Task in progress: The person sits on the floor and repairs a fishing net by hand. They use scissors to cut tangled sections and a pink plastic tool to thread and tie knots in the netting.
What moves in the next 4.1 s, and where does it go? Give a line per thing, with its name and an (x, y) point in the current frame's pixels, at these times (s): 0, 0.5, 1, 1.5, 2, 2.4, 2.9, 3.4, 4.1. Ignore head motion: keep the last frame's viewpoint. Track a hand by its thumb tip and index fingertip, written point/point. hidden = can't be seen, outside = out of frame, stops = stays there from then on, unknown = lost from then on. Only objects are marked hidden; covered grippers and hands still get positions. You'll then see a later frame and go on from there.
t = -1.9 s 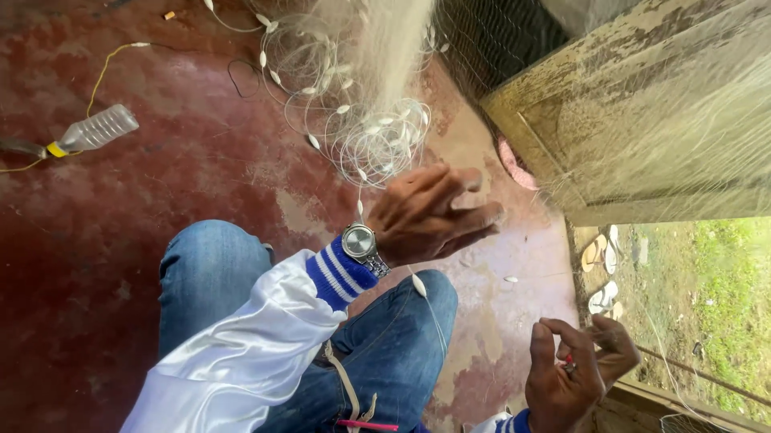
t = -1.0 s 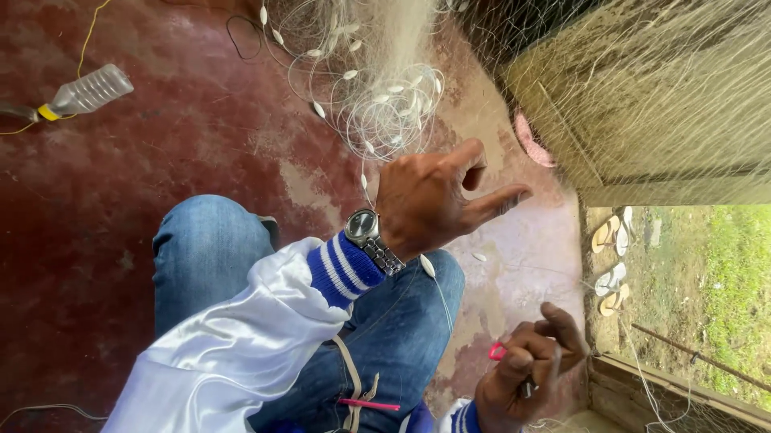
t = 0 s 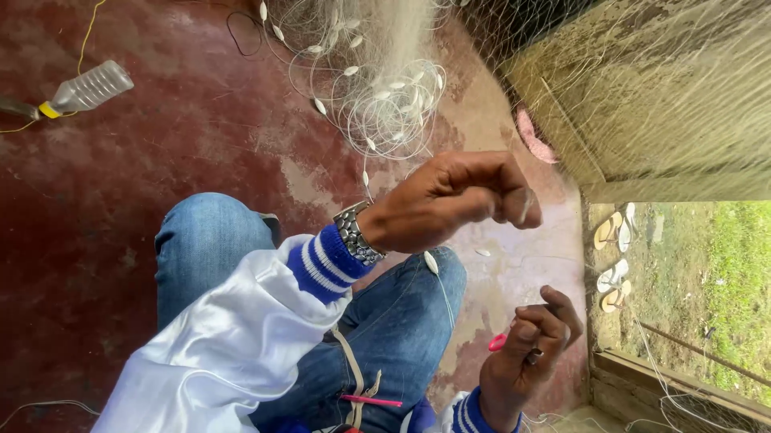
pink-handled scissors: (502, 344) (499, 334) (582, 350) (480, 275) (487, 287) (503, 302) (515, 321) (523, 312) (511, 326)
white fishing net with floats: (578, 84) (588, 90) (568, 79) (576, 76) (595, 100) (573, 82) (588, 92) (568, 80) (573, 71)
left hand: (492, 206)/(510, 218) (471, 193)/(477, 191) (460, 202)/(480, 207) (458, 197)/(475, 203) (476, 220)/(491, 228) (459, 195)/(472, 199) (466, 211)/(486, 214) (466, 195)/(484, 200) (514, 186)/(489, 172)
right hand: (532, 326)/(521, 315) (532, 317)/(519, 295) (681, 380)/(649, 339) (497, 222)/(483, 221) (512, 239)/(523, 205) (524, 259)/(519, 264) (546, 273)/(578, 248) (557, 267)/(565, 265) (546, 288)/(551, 281)

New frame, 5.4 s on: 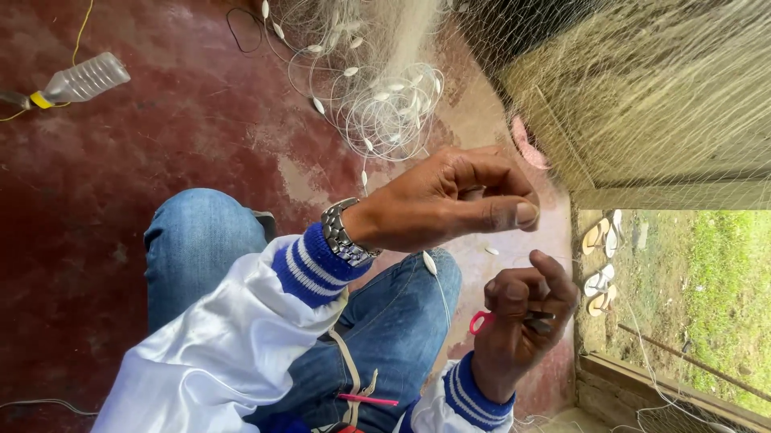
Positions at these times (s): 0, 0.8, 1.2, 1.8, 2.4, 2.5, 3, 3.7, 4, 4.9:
pink-handled scissors: (487, 321) (494, 290) (497, 277) (505, 300) (498, 260) (501, 254) (539, 287) (541, 324) (542, 333) (513, 320)
white fishing net with floats: (578, 84) (572, 78) (569, 77) (568, 85) (571, 89) (571, 83) outside (551, 5) (538, 9) (526, 13)
left hand: (528, 215)/(532, 222) (509, 211)/(505, 199) (496, 212)/(503, 197) (503, 191)/(545, 145) (531, 217)/(570, 188) (527, 220)/(571, 194) (493, 194)/(538, 178) (510, 198)/(553, 202) (537, 258)/(584, 246) (547, 288)/(573, 268)
right hand: (519, 284)/(539, 264) (546, 264)/(532, 210) (537, 231)/(528, 230) (551, 265)/(545, 265) (547, 215)/(553, 179) (545, 201)/(546, 154) (580, 251)/(567, 247) (581, 295)/(563, 293) (585, 309)/(562, 301) (553, 290)/(534, 280)

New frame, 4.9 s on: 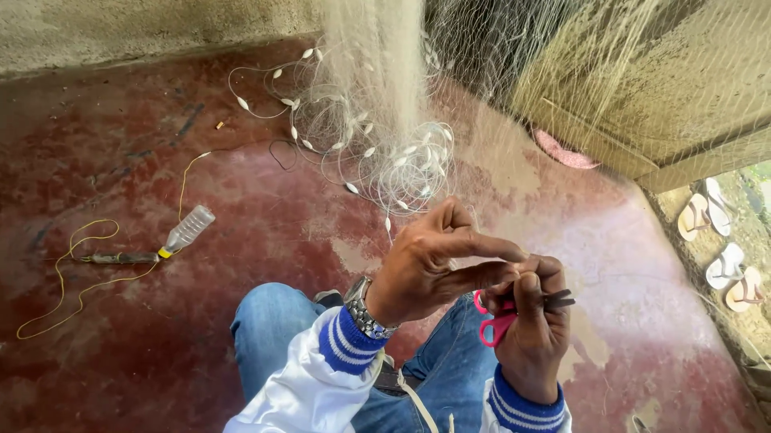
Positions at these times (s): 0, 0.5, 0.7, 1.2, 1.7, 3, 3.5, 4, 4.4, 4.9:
pink-handled scissors: (507, 315) (505, 313) (544, 306) (552, 288) (544, 278) (513, 260) (521, 260) (536, 264) (535, 264) (517, 252)
left hand: (507, 275)/(518, 251) (503, 279)/(526, 271) (503, 273)/(524, 267) (495, 262)/(520, 255) (490, 256)/(510, 246) (496, 256)/(501, 243) stops
right hand: (532, 277)/(518, 274) (527, 280)/(520, 261) (574, 302)/(570, 268) (534, 280)/(535, 276) (516, 272)/(528, 259) (510, 259)/(519, 257) (509, 255)/(521, 258) (511, 254)/(528, 255) (510, 254)/(525, 256) (515, 253)/(520, 248)

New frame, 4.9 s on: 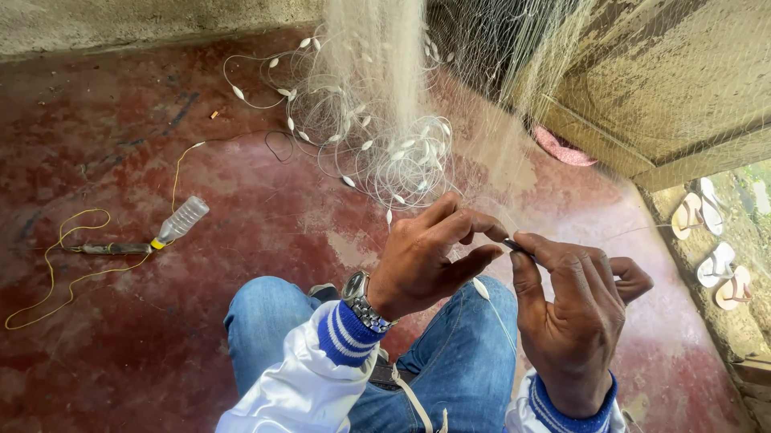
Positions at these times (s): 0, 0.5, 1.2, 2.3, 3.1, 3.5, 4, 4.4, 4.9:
pink-handled scissors: (518, 248) (513, 249) (513, 248) (524, 255) (550, 273) (546, 276) (538, 282) (532, 279) (535, 266)
left hand: (499, 248)/(501, 233) (498, 249)/(501, 230) (497, 247)/(498, 228) (497, 240)/(498, 233) (497, 236)/(486, 223) (496, 236)/(469, 212) (485, 214)/(483, 186) (484, 213)/(490, 179) (481, 216)/(482, 204)
right hand: (515, 249)/(521, 244) (505, 245)/(516, 244) (505, 249)/(514, 241) (499, 250)/(511, 243) (519, 253)/(527, 236) (518, 252)/(522, 237) (520, 259)/(514, 240) (512, 255)/(508, 236) (509, 243)/(518, 232)

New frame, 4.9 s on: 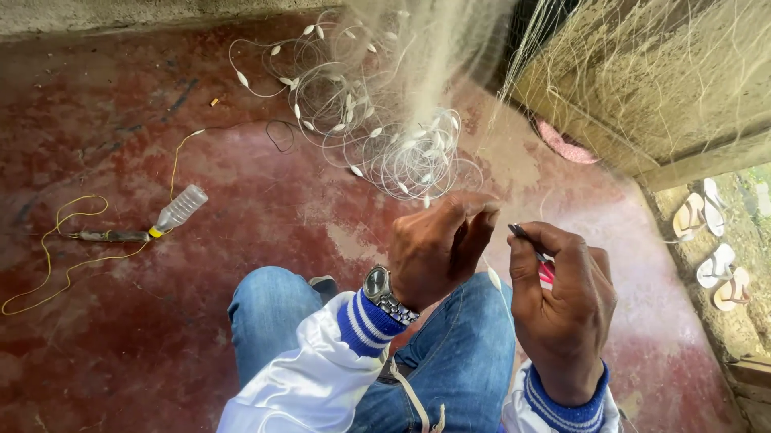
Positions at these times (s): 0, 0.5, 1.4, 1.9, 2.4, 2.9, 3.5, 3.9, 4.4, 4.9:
pink-handled scissors: (543, 267) (512, 221) hidden hidden hidden hidden hidden (520, 203) (524, 271) (534, 295)
white fishing net with floats: (424, 75) (423, 76) (404, 75) (401, 76) (403, 76) (404, 76) (404, 76) (402, 76) (410, 67) (405, 74)
left hand: (490, 214)/(491, 202) (490, 222)/(495, 213) (494, 224)/(492, 215) (491, 220)/(488, 216) (490, 221)/(490, 214) (490, 219)/(486, 215) (490, 223)/(491, 212) (494, 219)/(494, 219) (464, 197)/(461, 177) (435, 172)/(430, 158)
right hand: (518, 243)/(527, 231) (516, 223)/(518, 222) (503, 217)/(503, 217) (511, 209)/(497, 212) (509, 208)/(498, 213) (514, 220)/(498, 211) (526, 212)/(499, 207) (524, 211)/(508, 190) (553, 212)/(539, 208) (597, 259)/(580, 265)

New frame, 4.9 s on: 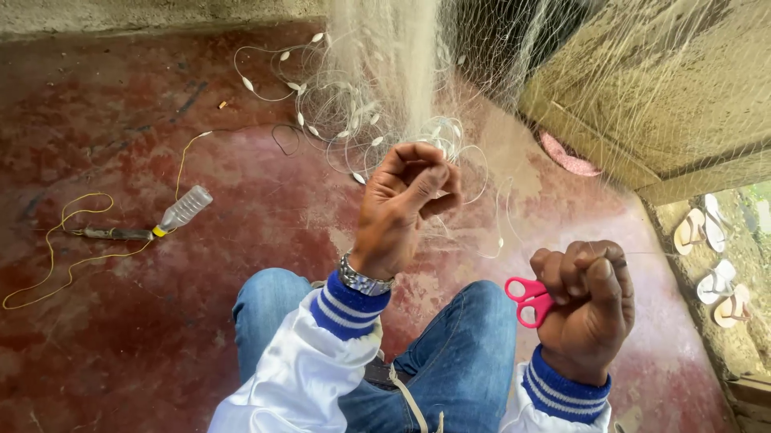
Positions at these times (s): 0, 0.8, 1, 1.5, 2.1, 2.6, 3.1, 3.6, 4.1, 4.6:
pink-handled scissors: (536, 297) (531, 297) (531, 297) (521, 281) (532, 262) (510, 282) (518, 286) (529, 263) stops
white fishing net with floats: (417, 78) (415, 84) (419, 86) (406, 88) stops
left hand: (443, 174)/(438, 161) (483, 211)/(477, 180) (474, 198)/(482, 189) (465, 193)/(476, 193) (476, 204)/(487, 205) (468, 201)/(483, 205) (468, 225)/(489, 215) (469, 222)/(487, 218) stops
right hand: (599, 264)/(582, 270) (589, 259)/(573, 260) (585, 258)/(567, 260) (573, 239)/(561, 239) (492, 242)/(512, 218) (518, 238)/(520, 235) (542, 255)/(541, 235) (505, 257)/(509, 248) (496, 258)/(517, 242) (497, 252)/(512, 239)

